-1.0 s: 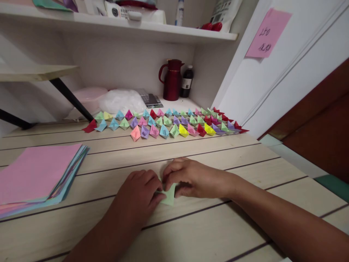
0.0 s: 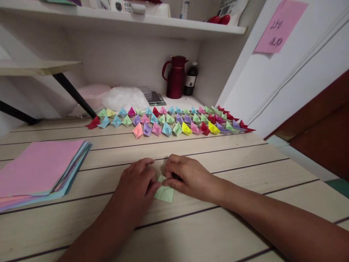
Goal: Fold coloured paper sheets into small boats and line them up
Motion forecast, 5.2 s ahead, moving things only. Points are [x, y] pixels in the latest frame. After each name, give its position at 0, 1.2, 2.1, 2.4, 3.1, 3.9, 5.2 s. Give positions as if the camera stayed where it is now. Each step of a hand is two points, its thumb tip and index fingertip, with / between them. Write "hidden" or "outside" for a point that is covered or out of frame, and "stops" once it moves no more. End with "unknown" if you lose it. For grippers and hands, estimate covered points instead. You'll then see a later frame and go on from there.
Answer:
light green folded paper: [164, 191] [167, 193] [171, 198] [168, 192] [164, 186] [167, 160] [169, 162]
left hand: [154, 183]/[151, 190] [155, 190]/[158, 179] [159, 194]/[159, 182] [158, 190]/[158, 175] [155, 185]/[156, 184] [156, 167]/[145, 158] [161, 172]/[162, 168]
right hand: [165, 183]/[169, 180] [170, 183]/[168, 183] [166, 190]/[166, 188] [163, 185]/[165, 184] [162, 179]/[163, 180] [169, 157]/[179, 156] [163, 169]/[172, 158]

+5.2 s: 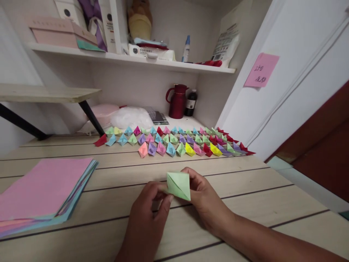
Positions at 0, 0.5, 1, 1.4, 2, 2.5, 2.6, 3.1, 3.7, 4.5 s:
light green folded paper: [178, 186] [181, 194] [178, 197] [175, 199] [169, 189] [170, 186] [171, 188] [173, 186] [170, 195] [165, 204]
left hand: [170, 196]/[171, 192] [169, 202]/[168, 202] [164, 201]/[165, 204] [169, 192]/[167, 207] [165, 186]/[162, 181] [162, 193]/[158, 180] [165, 196]/[166, 189] [168, 193]/[169, 189] [168, 191]/[161, 205] [164, 185]/[156, 189]
right hand: [174, 193]/[181, 182] [171, 202]/[178, 184] [186, 196]/[177, 185] [178, 195]/[173, 189] [174, 187]/[178, 188] [175, 184]/[180, 186] [175, 186]/[179, 187] [178, 190]/[176, 189] [176, 188]/[181, 191] [168, 212]/[166, 196]

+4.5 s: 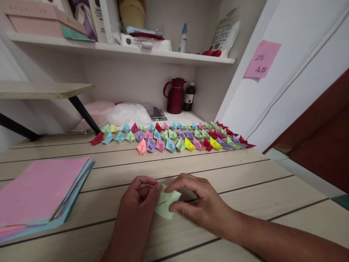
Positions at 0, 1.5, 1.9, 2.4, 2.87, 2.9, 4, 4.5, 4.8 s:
light green folded paper: [166, 202] [169, 192] [170, 185] [173, 191] [175, 181] [175, 181] [164, 185] [176, 186] [183, 169]
left hand: [164, 183]/[156, 187] [167, 187]/[164, 204] [173, 195]/[170, 202] [174, 202]/[166, 213] [172, 186]/[172, 200] [172, 187]/[172, 200] [167, 173]/[166, 181] [177, 168]/[171, 179] [182, 168]/[173, 167]
right hand: [170, 210]/[167, 194] [172, 187]/[177, 196] [172, 191]/[179, 193] [171, 195]/[174, 193] [178, 190]/[183, 191] [178, 191]/[183, 191] [166, 194]/[174, 195] [173, 191]/[182, 196] [186, 175]/[188, 186]

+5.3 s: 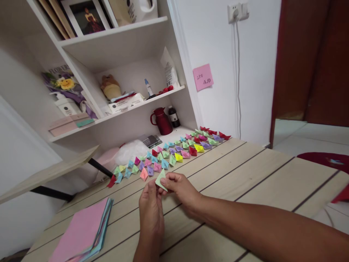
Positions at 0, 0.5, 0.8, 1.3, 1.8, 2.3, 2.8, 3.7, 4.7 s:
light green folded paper: [161, 180] [157, 182] [156, 187] [156, 187] [157, 189] [160, 188] [162, 190] [155, 189] [157, 189]
left hand: [154, 181]/[158, 182] [155, 184]/[156, 182] [153, 183]/[157, 177] [154, 184]/[157, 180] [158, 186]/[159, 179] [158, 186]/[160, 183] [157, 188]/[159, 188] [152, 191]/[151, 188] [156, 189]/[156, 190]
right hand: [160, 180]/[164, 188] [158, 183]/[164, 192] [159, 182]/[155, 180] [158, 189]/[153, 184] [159, 193]/[154, 184] [164, 189]/[162, 191] [164, 187]/[156, 188] [161, 183]/[156, 182] [156, 198]/[156, 204]

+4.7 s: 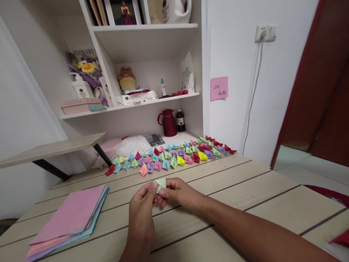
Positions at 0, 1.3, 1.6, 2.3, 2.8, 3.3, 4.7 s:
light green folded paper: [161, 185] [160, 188] [165, 190] [169, 185] [168, 191] stops
left hand: [159, 184]/[158, 185] [160, 184]/[160, 184] [164, 184]/[161, 181] [165, 186]/[165, 186] [170, 195]/[169, 192] [168, 195]/[167, 195] [165, 190]/[166, 190]
right hand: [160, 192]/[157, 199] [163, 187]/[161, 175] [162, 188]/[168, 189] [167, 183]/[171, 183] [171, 192]/[167, 190] [170, 196]/[168, 185] [170, 190]/[168, 190]

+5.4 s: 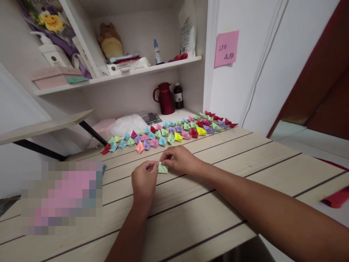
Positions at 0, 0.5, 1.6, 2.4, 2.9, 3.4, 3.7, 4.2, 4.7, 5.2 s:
left hand: [158, 165]/[159, 165] [159, 164]/[161, 165] [163, 165]/[164, 165] [161, 163]/[161, 162] [161, 162]/[160, 164] [159, 163]/[155, 159] [161, 163]/[160, 163] [161, 165]/[163, 166] [162, 167]/[165, 167] [159, 166]/[162, 168]

